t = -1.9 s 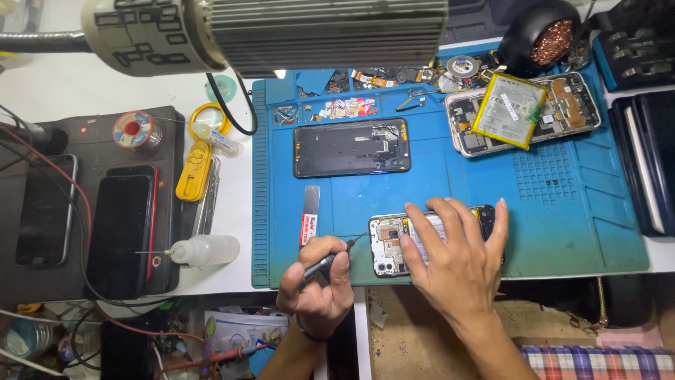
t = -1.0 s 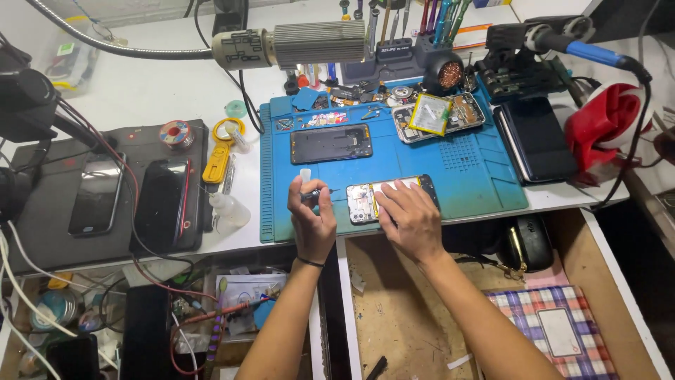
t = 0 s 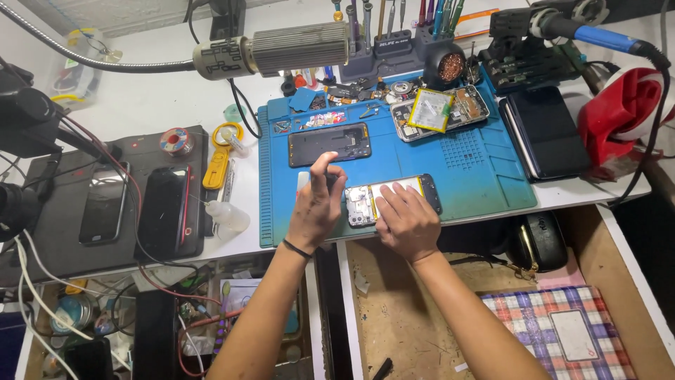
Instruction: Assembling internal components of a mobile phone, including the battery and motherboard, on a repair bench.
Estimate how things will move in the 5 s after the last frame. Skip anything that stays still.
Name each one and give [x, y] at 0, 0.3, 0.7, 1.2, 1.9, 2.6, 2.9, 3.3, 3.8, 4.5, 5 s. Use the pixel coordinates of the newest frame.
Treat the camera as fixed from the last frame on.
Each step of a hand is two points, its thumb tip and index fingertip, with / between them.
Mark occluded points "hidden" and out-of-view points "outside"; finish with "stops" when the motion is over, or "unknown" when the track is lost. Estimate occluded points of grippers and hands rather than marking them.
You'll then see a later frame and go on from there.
gray precision screwdriver: [328, 183] [332, 181] [330, 175] [351, 177] [352, 178] [352, 177] [359, 174] [366, 173] stops
left hand: [340, 179]/[334, 156] [344, 178]/[340, 156] [343, 168]/[336, 148] [360, 173]/[357, 153] [362, 175]/[359, 156] [362, 173]/[359, 156] [362, 178]/[373, 156] [364, 176]/[371, 164] [369, 174]/[375, 166] [368, 170]/[366, 155] [374, 163]/[367, 152]

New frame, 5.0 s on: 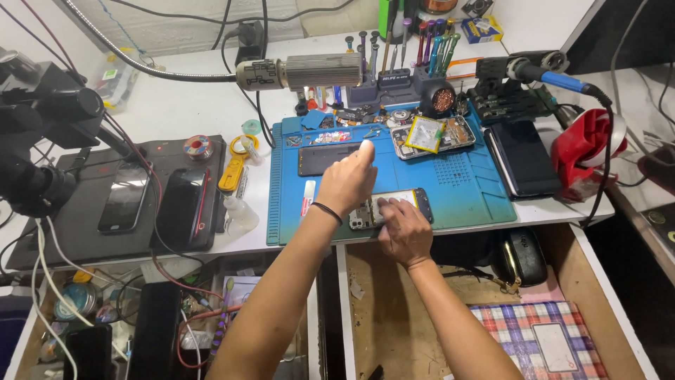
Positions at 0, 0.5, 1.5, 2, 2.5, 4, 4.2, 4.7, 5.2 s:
gray precision screwdriver: [368, 174] [369, 174] [368, 173] [364, 177] [346, 173] [284, 254] [301, 240] [362, 201] [363, 200]
left hand: [376, 170]/[370, 160] [385, 171]/[373, 161] [381, 173]/[367, 161] [362, 176]/[366, 165] [351, 173]/[344, 163] [292, 252]/[276, 246] [307, 239]/[291, 232] [368, 201]/[369, 186] [367, 201]/[371, 188]
right hand: [386, 224]/[380, 205] [397, 198]/[387, 191] [386, 195]/[380, 194] [391, 196]/[382, 188] [369, 195]/[369, 188] [391, 188]/[376, 176] [402, 205]/[386, 202] [392, 209]/[390, 217] [391, 207]/[390, 217]

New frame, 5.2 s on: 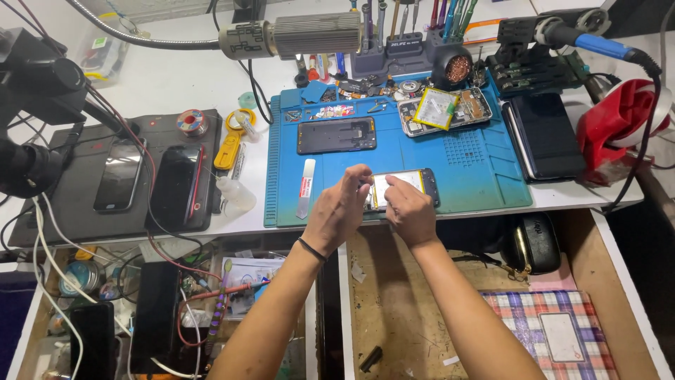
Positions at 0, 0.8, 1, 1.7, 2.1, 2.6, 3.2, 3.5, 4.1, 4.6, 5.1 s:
gray precision screwdriver: [360, 186] [359, 183] [364, 179] [388, 184] [373, 171] [368, 174] [371, 170] [378, 175] [372, 174] [373, 171] [367, 169]
left hand: [365, 187]/[369, 172] [367, 180]/[365, 168] [374, 174]/[368, 163] [384, 193]/[392, 183] [387, 162]/[369, 165] [382, 167]/[364, 168] [386, 163]/[368, 161] [377, 178]/[380, 168] [390, 169]/[370, 163] [389, 174]/[371, 162] [364, 174]/[369, 160]

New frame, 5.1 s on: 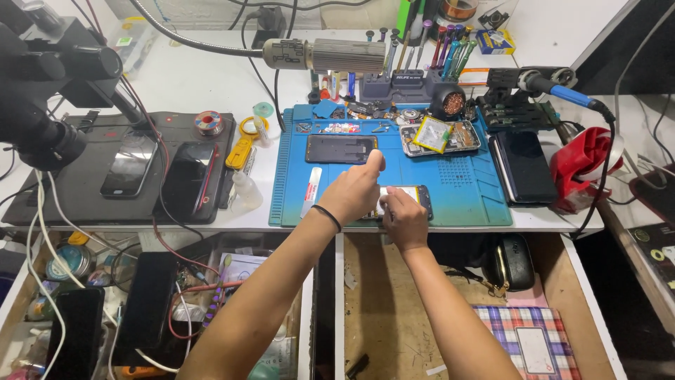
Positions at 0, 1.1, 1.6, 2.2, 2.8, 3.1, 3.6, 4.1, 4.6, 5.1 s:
gray precision screwdriver: [376, 179] [368, 177] [365, 174] [304, 207] [301, 244] [294, 245] [295, 239] [316, 223] [310, 233] [299, 223]
left hand: [373, 183]/[378, 172] [367, 183]/[373, 172] [368, 176]/[369, 164] [317, 202]/[304, 193] [312, 243]/[302, 235] [303, 243]/[292, 236] [303, 241]/[288, 230] [322, 226]/[306, 214] [308, 230]/[293, 221] [303, 229]/[283, 219]
right hand: [387, 197]/[383, 204] [388, 198]/[383, 206] [377, 201]/[378, 196] [378, 194]/[385, 204] [366, 163]/[371, 160] [363, 127]/[365, 123] [394, 186]/[386, 184] [391, 192]/[384, 192] [393, 198]/[383, 196] [397, 195]/[388, 186]

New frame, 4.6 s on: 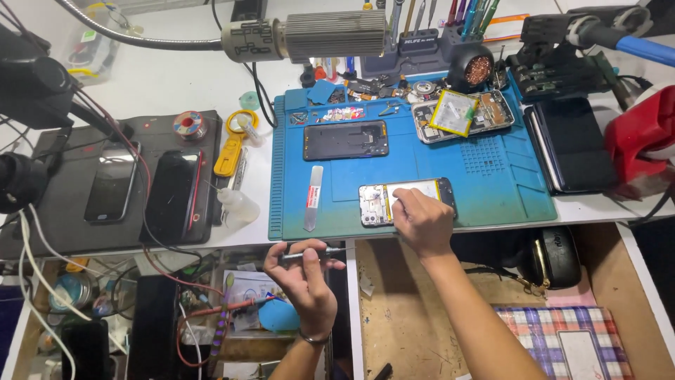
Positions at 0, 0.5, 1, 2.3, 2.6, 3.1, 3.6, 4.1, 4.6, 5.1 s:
gray precision screwdriver: [311, 254] [298, 243] [304, 240] [379, 213] [370, 201] [381, 209] [385, 208] [376, 200] [381, 199] [371, 205]
left hand: [309, 251]/[290, 242] [303, 249]/[278, 240] [312, 242]/[287, 233] [376, 218]/[391, 211] [381, 199]/[373, 196] [382, 208]/[392, 203] [382, 212]/[400, 203] [381, 213]/[390, 198] [401, 197]/[387, 194] [383, 206]/[383, 193]
right hand: [408, 196]/[397, 194] [413, 193]/[402, 183] [403, 198]/[402, 200] [420, 194]/[410, 192] [414, 194]/[405, 191] [405, 197]/[402, 199] [404, 197]/[405, 202] [403, 195]/[403, 200] [408, 196]/[406, 205] [402, 197]/[401, 201]

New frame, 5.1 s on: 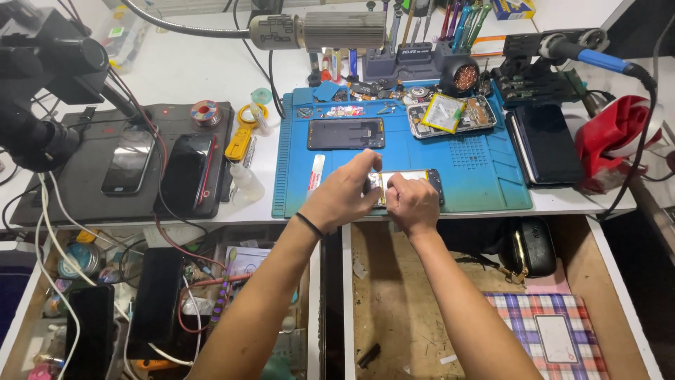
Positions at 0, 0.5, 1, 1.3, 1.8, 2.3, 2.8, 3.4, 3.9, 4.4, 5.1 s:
gray precision screwdriver: [368, 183] [371, 179] [361, 167] [364, 164] [303, 206] [306, 244] [296, 239] [313, 217] [344, 186] [349, 175] [360, 165]
left hand: [379, 185]/[378, 172] [371, 187]/[376, 176] [367, 174]/[369, 161] [369, 168]/[370, 155] [319, 202]/[305, 197] [320, 245]/[302, 240] [309, 239]/[293, 236] [328, 216]/[313, 205] [357, 186]/[351, 177] [360, 168]/[358, 156] [364, 165]/[368, 151]
right hand: [395, 185]/[395, 189] [396, 185]/[396, 190] [390, 187]/[389, 183] [375, 186]/[378, 174] [380, 180]/[391, 190] [375, 161]/[385, 164] [366, 117]/[370, 116] [387, 187]/[385, 188] [389, 187]/[383, 175] stops

